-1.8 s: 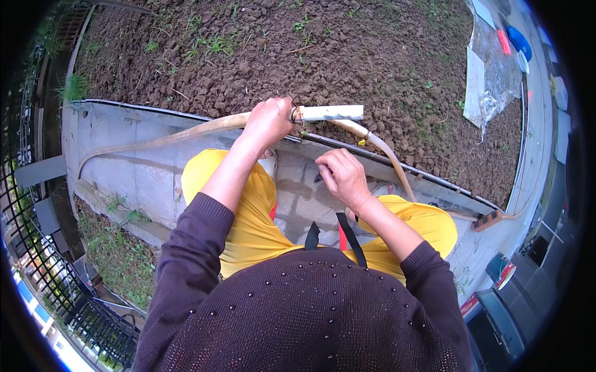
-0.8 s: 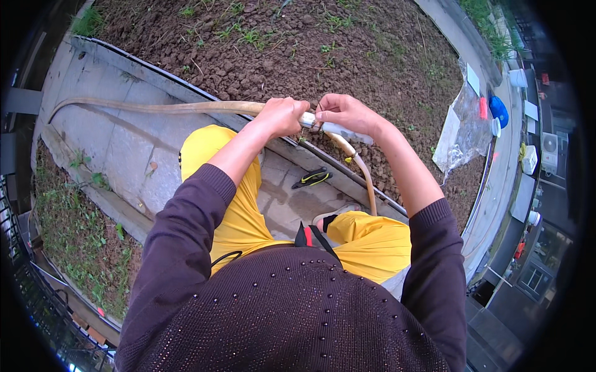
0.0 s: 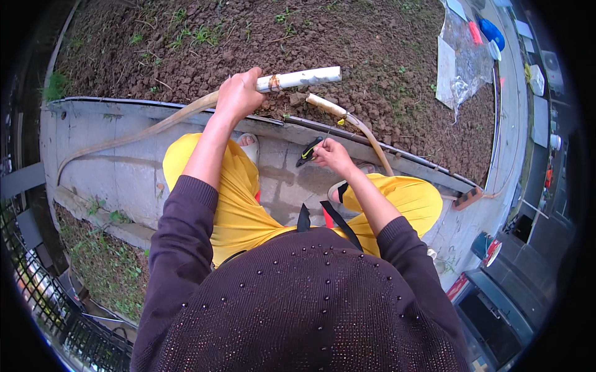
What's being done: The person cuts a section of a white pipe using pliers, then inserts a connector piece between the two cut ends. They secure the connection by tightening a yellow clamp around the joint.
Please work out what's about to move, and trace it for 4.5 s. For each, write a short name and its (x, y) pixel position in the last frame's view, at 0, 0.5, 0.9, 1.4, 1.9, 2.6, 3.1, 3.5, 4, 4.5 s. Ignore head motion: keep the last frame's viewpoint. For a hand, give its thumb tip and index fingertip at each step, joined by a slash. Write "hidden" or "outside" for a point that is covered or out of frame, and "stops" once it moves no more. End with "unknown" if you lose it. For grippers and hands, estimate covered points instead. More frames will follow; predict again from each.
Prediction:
beige hose with white pipe end: (207, 101) (205, 101) (200, 97) (205, 100) (208, 104) (264, 138) stops
beige hose with translucent tip and sleeve: (328, 105) (328, 105) (328, 105) (328, 105) (335, 106) (396, 123) (390, 141) (401, 141) stops
hose clamp with yellow key: (343, 119) (343, 119) (343, 119) (343, 119) (341, 121) (390, 140) (384, 148) (397, 146) stops
left hand: (257, 91)/(255, 82) (256, 90)/(251, 81) (251, 81)/(245, 75) (255, 87)/(247, 81) (264, 95)/(256, 87) (316, 93)/(306, 77) (352, 139)/(351, 123) (374, 146)/(363, 138) (369, 138)/(365, 124) (369, 143)/(363, 130)
right hand: (315, 146)/(317, 148) (342, 95)/(337, 101) (310, 84)/(310, 86) (332, 137)/(329, 146) (342, 127)/(346, 119) (379, 146)/(380, 136) (374, 153)/(377, 141) (381, 136)/(384, 135) (384, 133)/(389, 132) (384, 131)/(388, 131)

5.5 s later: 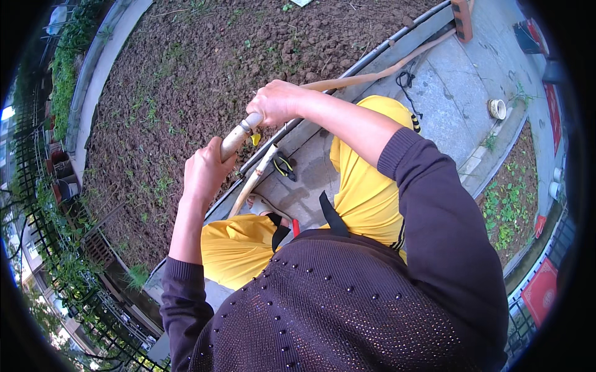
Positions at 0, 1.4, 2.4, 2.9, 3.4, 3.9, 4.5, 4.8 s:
beige hose with translucent tip and sleeve: (231, 142) (229, 155) (228, 155) (233, 164) (239, 161) (234, 144) (238, 137) (235, 140)
hose clamp with yellow key: (251, 134) (248, 139) (250, 146) (255, 157) (261, 153) (255, 137) (252, 135) (249, 138)
left hand: (231, 158)/(218, 151) (234, 173)/(228, 171) (229, 171)/(224, 164) (239, 182)/(235, 169) (241, 176)/(236, 165) (235, 157)/(225, 150) (235, 143)/(227, 144) (231, 147)/(224, 147)
right hand: (257, 123)/(261, 117) (257, 123)/(262, 116) (263, 132)/(265, 125) (268, 143)/(270, 136) (268, 142)/(270, 136) (260, 133)/(264, 121) stops

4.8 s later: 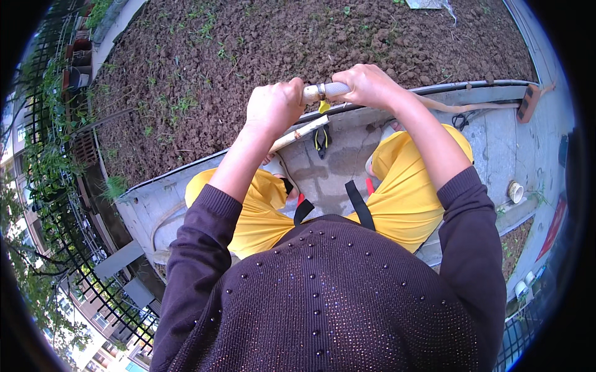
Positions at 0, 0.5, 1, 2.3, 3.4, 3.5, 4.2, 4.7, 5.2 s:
beige hose with translucent tip and sleeve: (308, 94) (306, 97) (315, 98) (320, 119) (339, 125) (336, 124) (338, 128) stops
hose clamp with yellow key: (323, 100) (320, 101) (326, 105) (331, 120) (353, 132) (349, 132) (351, 135) stops
left hand: (300, 99)/(291, 95) (295, 104)/(291, 101) (305, 104)/(299, 100) (322, 130)/(309, 125) (331, 139)/(321, 130) (328, 137)/(321, 130) (332, 141)/(321, 132) (333, 143)/(320, 133) (331, 146)/(320, 134)
right hand: (333, 99)/(344, 89) (331, 102)/(339, 94) (333, 107)/(337, 97) (326, 129)/(338, 136) (350, 142)/(353, 152) (350, 142)/(353, 150) (359, 136)/(346, 146) (352, 141)/(349, 150) (350, 147)/(353, 151)

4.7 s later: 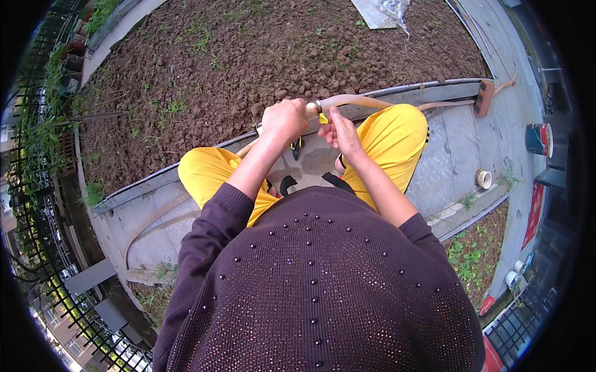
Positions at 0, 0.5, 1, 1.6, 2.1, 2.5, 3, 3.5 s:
beige hose with translucent tip and sleeve: (310, 109) (311, 111) (308, 112) (307, 111) (302, 115) (304, 104) (314, 105) (302, 98)
hose clamp with yellow key: (321, 113) (320, 113) (319, 116) (315, 112) (310, 114) (311, 105) (319, 106) (312, 98)
left hand: (308, 120)/(297, 114) (306, 124)/(297, 116) (304, 125)/(296, 117) (299, 121)/(295, 115) (292, 117)/(289, 116) (293, 104)/(291, 103) (303, 104)/(301, 102) (288, 95)/(286, 95)
right hand: (323, 115)/(321, 125) (322, 118)/(325, 126) (317, 126)/(329, 129) (338, 110)/(341, 104) (333, 110)/(327, 102) (325, 108)/(321, 102) (320, 107)/(317, 96) (327, 104)/(335, 100)

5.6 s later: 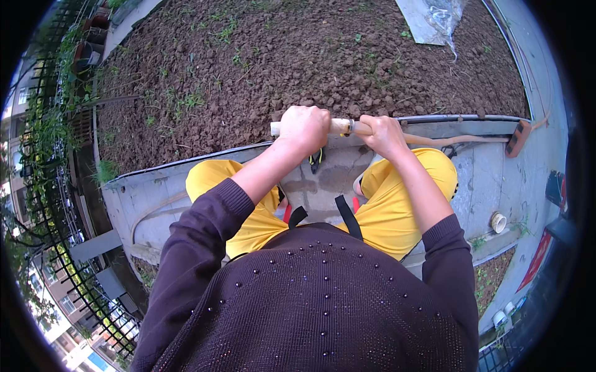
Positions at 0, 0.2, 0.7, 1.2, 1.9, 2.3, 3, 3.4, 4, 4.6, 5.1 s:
beige hose with white pipe end: (158, 206) (158, 206) (158, 206) (258, 155) (205, 143) (208, 137) (209, 132) (214, 135) (218, 132) (220, 133) (224, 131)
beige hose with translucent tip and sleeve: (335, 126) (339, 126) (341, 123) (337, 96) (339, 98) (315, 97) (308, 109) (302, 119) (302, 121) (299, 120) (307, 125)
hose clamp with yellow key: (350, 128) (354, 129) (357, 128) (367, 113) hidden hidden hidden hidden hidden hidden hidden
left hand: (319, 127)/(315, 128) (321, 129)/(319, 129) (329, 122)/(332, 109) (310, 153)/(306, 141) (270, 105)/(261, 105) (280, 116)/(268, 116) (283, 119)/(271, 122) (288, 129)/(274, 131) (290, 130)/(276, 131) stops
right hand: (357, 130)/(362, 128) (359, 131)/(364, 128) (341, 135)/(341, 109) (348, 111)/(358, 101) (349, 111)/(344, 92) (314, 107)/(302, 82) (313, 119)/(297, 98) (303, 123)/(298, 112) (299, 121)/(303, 125) (297, 120)/(297, 115) (301, 118)/(295, 123)

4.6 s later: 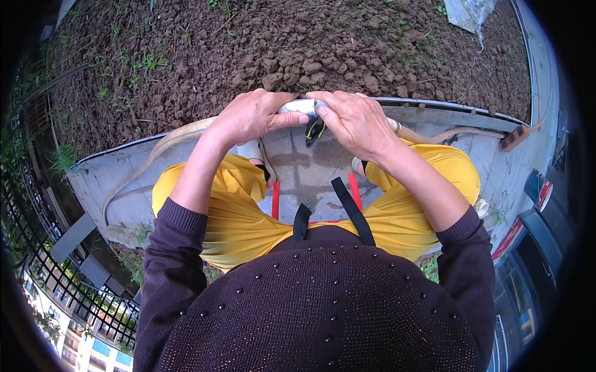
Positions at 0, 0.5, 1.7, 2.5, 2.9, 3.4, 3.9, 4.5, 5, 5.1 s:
beige hose with white pipe end: (200, 126) (205, 121) (207, 125) (213, 123) (220, 131) (224, 123) (226, 126) (224, 118) (220, 120) (218, 121)
beige hose with translucent tip and sleeve: (321, 106) (330, 112) (335, 111) (335, 116) (394, 125) (356, 109) (354, 114) (358, 106) stops
hose clamp with yellow key: hidden hidden hidden hidden (402, 127) hidden hidden hidden (390, 112) (388, 113)
left hand: (309, 119)/(284, 114) (310, 122)/(284, 113) (319, 116)/(294, 115) (317, 128)/(294, 114) (321, 138)/(294, 128) (327, 121)/(297, 111) (323, 128)/(294, 118) (324, 115)/(293, 109) (321, 113)/(291, 110) (317, 116)/(288, 112)
right hand: (322, 108)/(316, 96) (326, 105)/(308, 104) (330, 117)/(330, 104) (334, 127)/(319, 92) (329, 134)/(300, 94) (350, 122)/(350, 100) (361, 120)/(363, 113) (363, 122)/(365, 100) (393, 119)/(396, 113) (397, 118)/(395, 110)

